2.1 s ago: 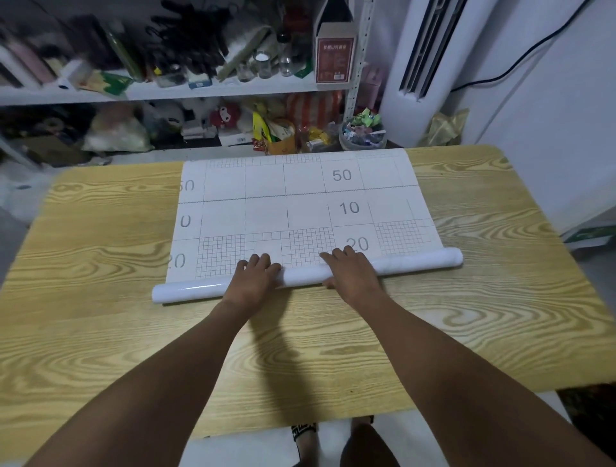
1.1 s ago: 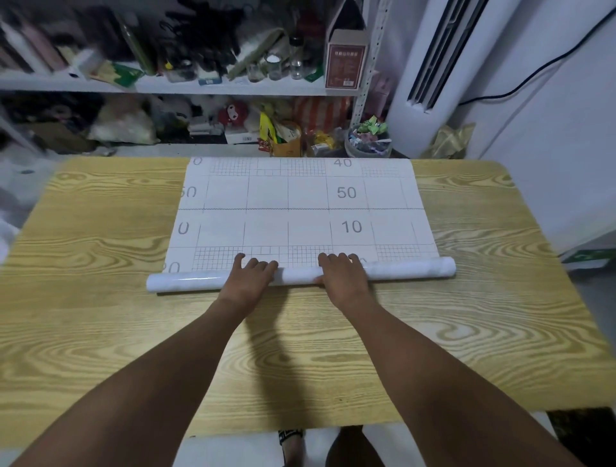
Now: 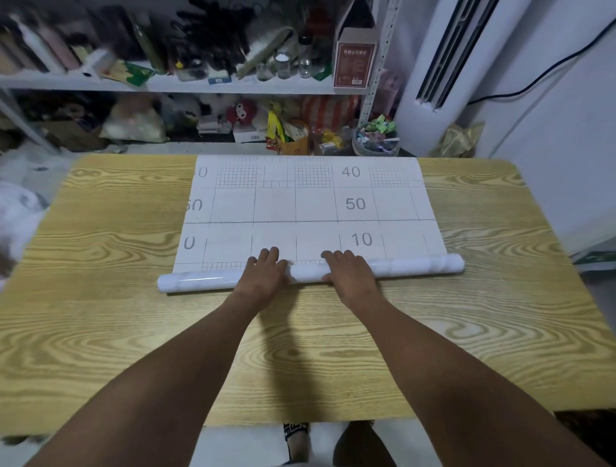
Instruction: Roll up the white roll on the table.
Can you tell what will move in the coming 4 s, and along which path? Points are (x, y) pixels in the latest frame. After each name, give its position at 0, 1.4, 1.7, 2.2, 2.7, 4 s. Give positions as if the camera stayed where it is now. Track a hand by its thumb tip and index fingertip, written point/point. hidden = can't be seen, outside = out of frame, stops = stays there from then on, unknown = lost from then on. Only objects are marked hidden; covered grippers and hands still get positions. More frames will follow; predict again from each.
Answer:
left hand: (286, 273)/(287, 255) (290, 276)/(293, 260) (293, 274)/(296, 260) (306, 287)/(299, 259) (287, 276)/(294, 259) (291, 281)/(294, 269)
right hand: (325, 270)/(324, 252) (325, 269)/(324, 255) (318, 280)/(328, 259) (326, 272)/(327, 259) (320, 269)/(329, 261) (316, 282)/(325, 263)

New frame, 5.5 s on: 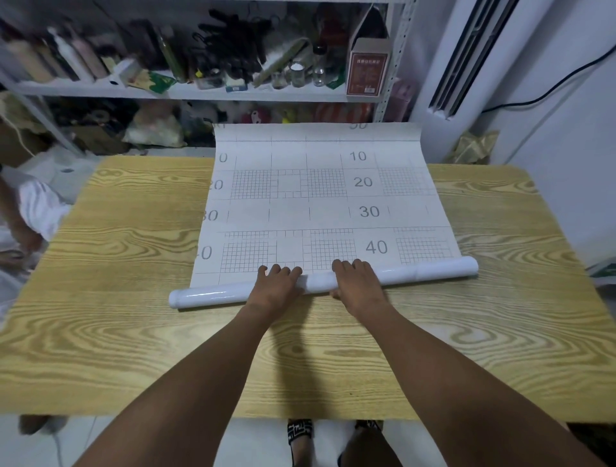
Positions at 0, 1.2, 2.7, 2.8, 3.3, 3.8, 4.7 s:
white glossy paper roll: (323, 283) (317, 274) (306, 281) (306, 281) (304, 278) (303, 272) (299, 274)
left hand: (299, 285)/(296, 267) (282, 275)/(288, 256) (278, 297)/(274, 273) (280, 295)/(278, 267) (279, 278)/(279, 263) (267, 299)/(267, 278) (264, 276)/(271, 253)
right hand: (330, 288)/(335, 266) (322, 281)/(330, 260) (322, 280)/(317, 267) (318, 276)/(316, 266) (316, 300)/(319, 275) (313, 264)/(313, 259) (307, 273)/(307, 258)

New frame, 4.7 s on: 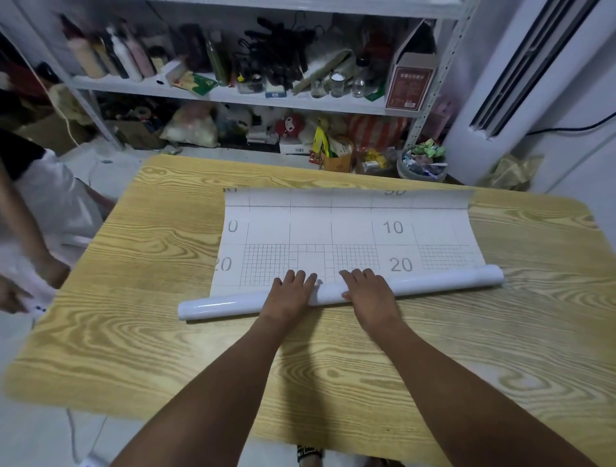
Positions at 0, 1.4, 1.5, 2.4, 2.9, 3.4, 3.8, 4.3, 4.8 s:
white glossy paper roll: (338, 293) (339, 290) (339, 291) (334, 290) (334, 292) (337, 292) (335, 288) (332, 285) (330, 274)
left hand: (302, 292)/(311, 268) (299, 291)/(302, 268) (295, 293)/(302, 271) (286, 319)/(292, 293) (291, 317)/(291, 292) (276, 324)/(284, 302) (287, 297)/(291, 277) (282, 329)/(284, 291) (274, 302)/(282, 278)
right hand: (347, 293)/(347, 276) (335, 302)/(337, 268) (340, 299)/(341, 272) (329, 299)/(340, 278) (338, 298)/(334, 271) (338, 287)/(335, 276) (328, 296)/(332, 272) (331, 280)/(331, 271) (322, 296)/(324, 265)

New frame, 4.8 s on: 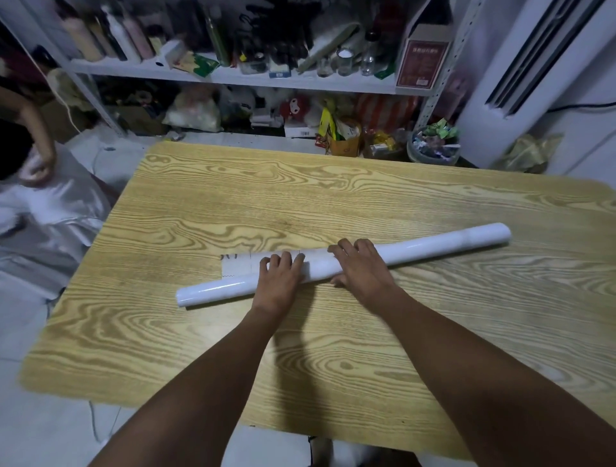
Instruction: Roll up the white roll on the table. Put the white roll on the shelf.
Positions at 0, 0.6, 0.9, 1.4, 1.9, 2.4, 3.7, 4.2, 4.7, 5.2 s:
white glossy paper roll: (342, 265) (342, 255) (347, 254) (367, 237) (323, 126) (46, 2) outside outside outside outside
left hand: (285, 294)/(292, 269) (307, 273)/(295, 242) (297, 257)/(298, 231) (292, 281)/(296, 239) (189, 163)/(194, 118) outside outside outside outside outside
right hand: (334, 287)/(335, 255) (331, 252)/(330, 240) (338, 280)/(339, 251) (358, 266)/(356, 237) (305, 146)/(293, 93) (56, 42)/outside outside outside outside outside

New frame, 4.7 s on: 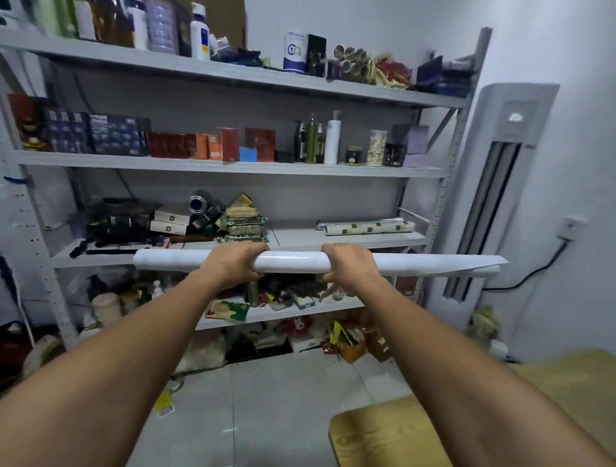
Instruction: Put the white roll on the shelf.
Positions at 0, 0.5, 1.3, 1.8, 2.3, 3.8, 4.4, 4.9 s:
white glossy paper roll: (321, 262) (305, 235) (320, 214) (335, 230) (366, 232) (382, 230) (380, 231) (376, 228)
left hand: (261, 272)/(267, 251) (263, 237)/(269, 223) (294, 212)/(297, 205) (311, 227)/(314, 222) (339, 232)/(340, 227) (361, 234)/(360, 225) (362, 238)/(358, 226) (358, 234)/(355, 222)
right hand: (322, 272)/(326, 254) (308, 243)/(312, 231) (322, 219)/(326, 211) (339, 234)/(342, 226) (367, 235)/(369, 229) (379, 233)/(376, 224) (379, 234)/(376, 222) (375, 231)/(372, 219)

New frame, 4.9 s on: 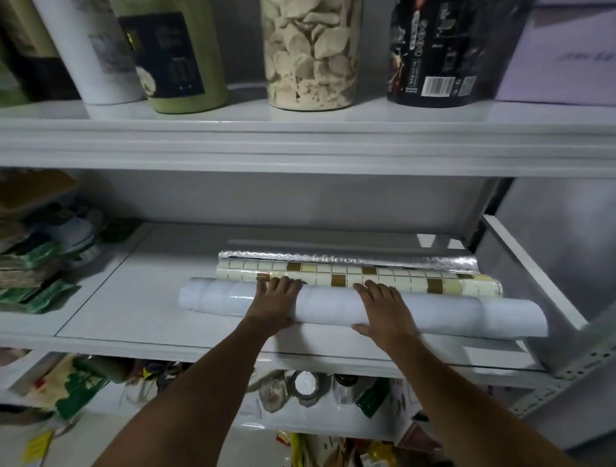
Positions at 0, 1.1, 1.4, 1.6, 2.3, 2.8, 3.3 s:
left hand: (295, 319)/(301, 278) (303, 314)/(298, 274) (295, 312)/(300, 280) (296, 309)/(300, 278) (300, 314)/(296, 281) (306, 304)/(307, 278) (308, 301)/(311, 273)
right hand: (350, 318)/(355, 276) (338, 315)/(346, 274) (340, 316)/(344, 279) (341, 311)/(345, 276) (334, 312)/(342, 275) stops

